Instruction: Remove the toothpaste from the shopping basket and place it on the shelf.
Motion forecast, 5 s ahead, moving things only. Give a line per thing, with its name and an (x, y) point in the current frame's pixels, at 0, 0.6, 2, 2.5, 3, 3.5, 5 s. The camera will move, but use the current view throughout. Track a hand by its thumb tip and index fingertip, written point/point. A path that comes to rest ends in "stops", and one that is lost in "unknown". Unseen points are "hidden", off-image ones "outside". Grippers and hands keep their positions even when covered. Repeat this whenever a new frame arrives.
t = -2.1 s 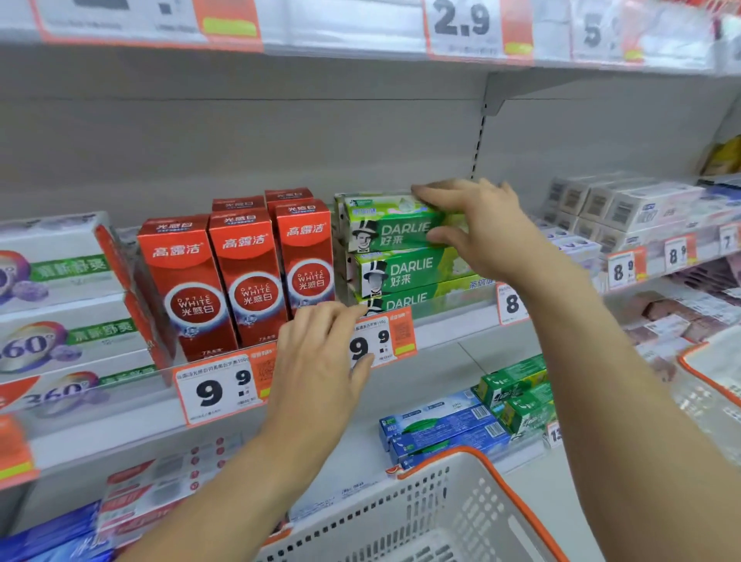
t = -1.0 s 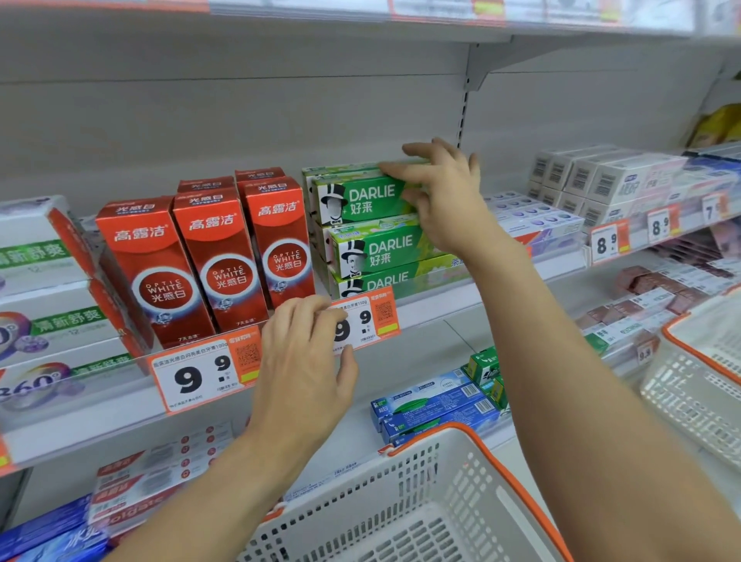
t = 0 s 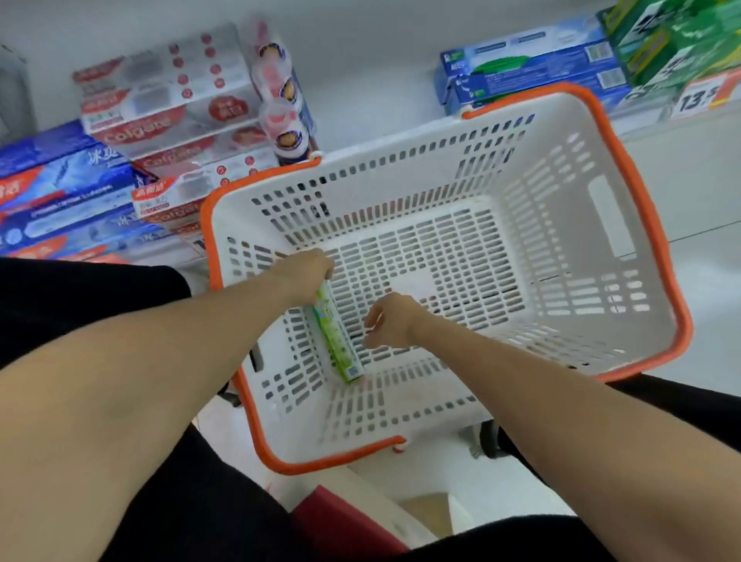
green Darlie toothpaste box: (336, 333) (342, 312) hidden hidden hidden hidden hidden
left hand: (315, 299)/(324, 275) (336, 284)/(328, 261) unknown

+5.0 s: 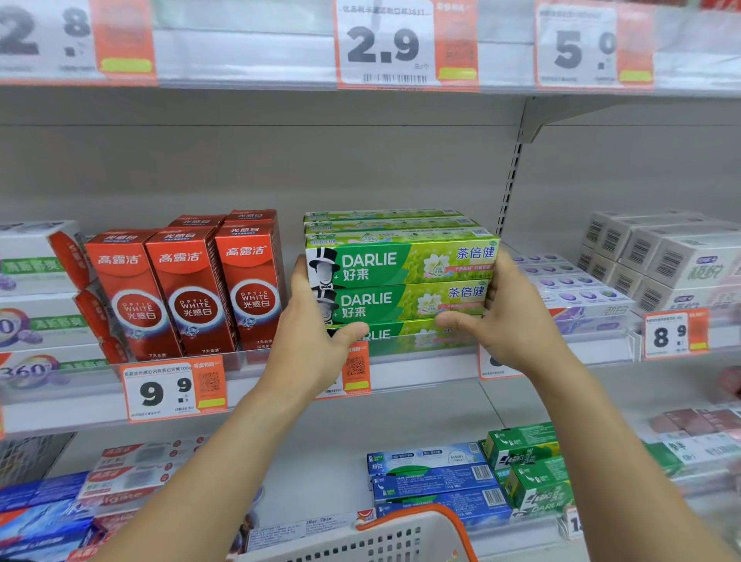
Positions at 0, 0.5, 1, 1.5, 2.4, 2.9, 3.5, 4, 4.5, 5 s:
green Darlie toothpaste box: (402, 261) (406, 262) (314, 259) stops
left hand: (365, 323)/(314, 261) (356, 320)/(317, 262) (392, 354)/(331, 287) (459, 291)/(434, 220) (159, 298)/(135, 214) (197, 290)/(187, 224) (223, 281)/(211, 221) (221, 287)/(212, 215) (209, 271)/(211, 211) (220, 285)/(210, 221)
right hand: (436, 320)/(457, 262) (439, 320)/(457, 262) (498, 339)/(508, 287) (498, 331)/(507, 282) (215, 279)/(229, 200) (219, 292)/(224, 222) (244, 286)/(250, 215) (256, 272)/(244, 212) (233, 270)/(228, 210) (245, 307)/(213, 195)

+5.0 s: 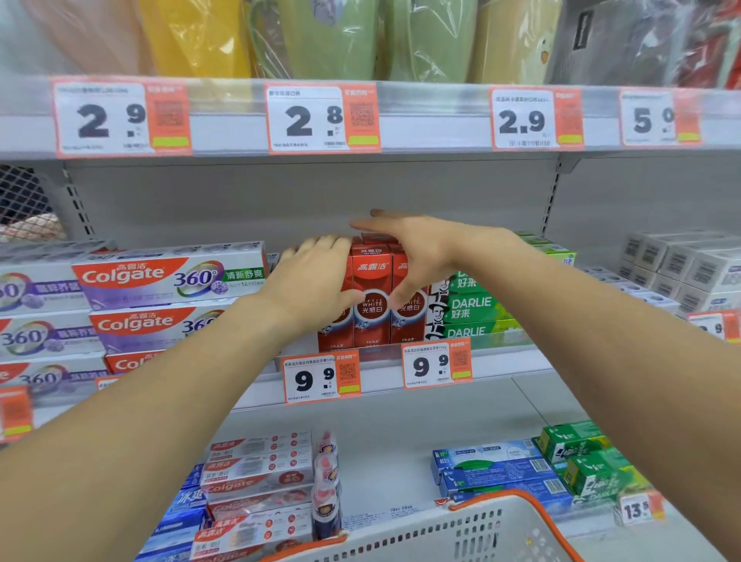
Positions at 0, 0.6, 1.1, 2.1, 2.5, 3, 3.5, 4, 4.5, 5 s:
left hand: (370, 292)/(354, 242) (376, 290)/(369, 238) (384, 289)/(371, 244) (371, 283)/(338, 233) (375, 285)/(345, 230) (381, 272)/(368, 235) (381, 274)/(365, 234) (382, 283)/(364, 218) (276, 264)/(254, 219) (140, 328)/(128, 254)
right hand: (391, 308)/(354, 222) (398, 294)/(366, 234) (401, 295)/(370, 237) (355, 238)/(346, 234) (367, 238)/(355, 235) (403, 241)/(384, 233) (394, 257)/(385, 241) (388, 274)/(385, 229) (296, 264)/(312, 220) (198, 303)/(180, 241)

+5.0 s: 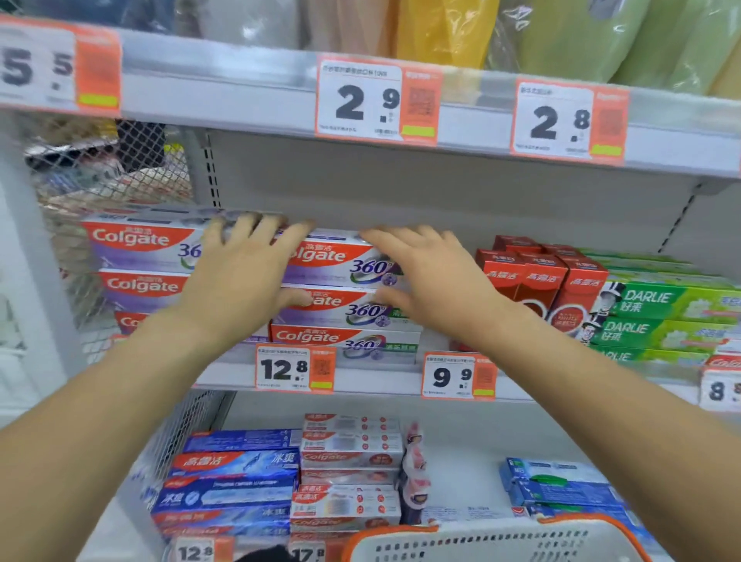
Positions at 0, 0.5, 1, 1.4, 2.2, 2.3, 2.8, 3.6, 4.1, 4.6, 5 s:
left hand: (309, 304)/(304, 230) (287, 295)/(273, 219) (280, 286)/(267, 215) (273, 279)/(264, 208) (142, 306)/(108, 287) (133, 304)/(132, 300) (122, 306)/(140, 301) (119, 301)/(137, 295) (117, 307)/(137, 302) (118, 304)/(139, 303) (107, 303)/(133, 318)
right hand: (370, 289)/(361, 226) (378, 290)/(362, 230) (380, 298)/(393, 232) (375, 293)/(394, 224) (257, 309)/(216, 213) (261, 310)/(218, 213) (295, 318)/(300, 272) (231, 370)/(266, 306) (242, 305)/(228, 203) (240, 292)/(239, 218) (240, 291)/(237, 226)

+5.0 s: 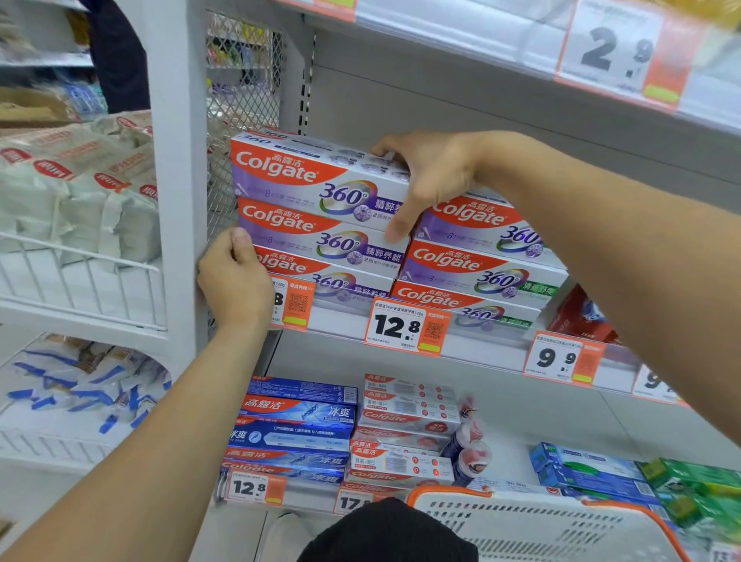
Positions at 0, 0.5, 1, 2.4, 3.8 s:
left hand: (233, 232)/(254, 252) (249, 235)/(256, 234) (246, 188)/(256, 192) (435, 221)/(446, 178) (438, 239)/(450, 178)
right hand: (388, 241)/(374, 173) (386, 237)/(358, 148) (387, 238)/(362, 151) (535, 280)/(583, 218) (551, 272)/(595, 220)

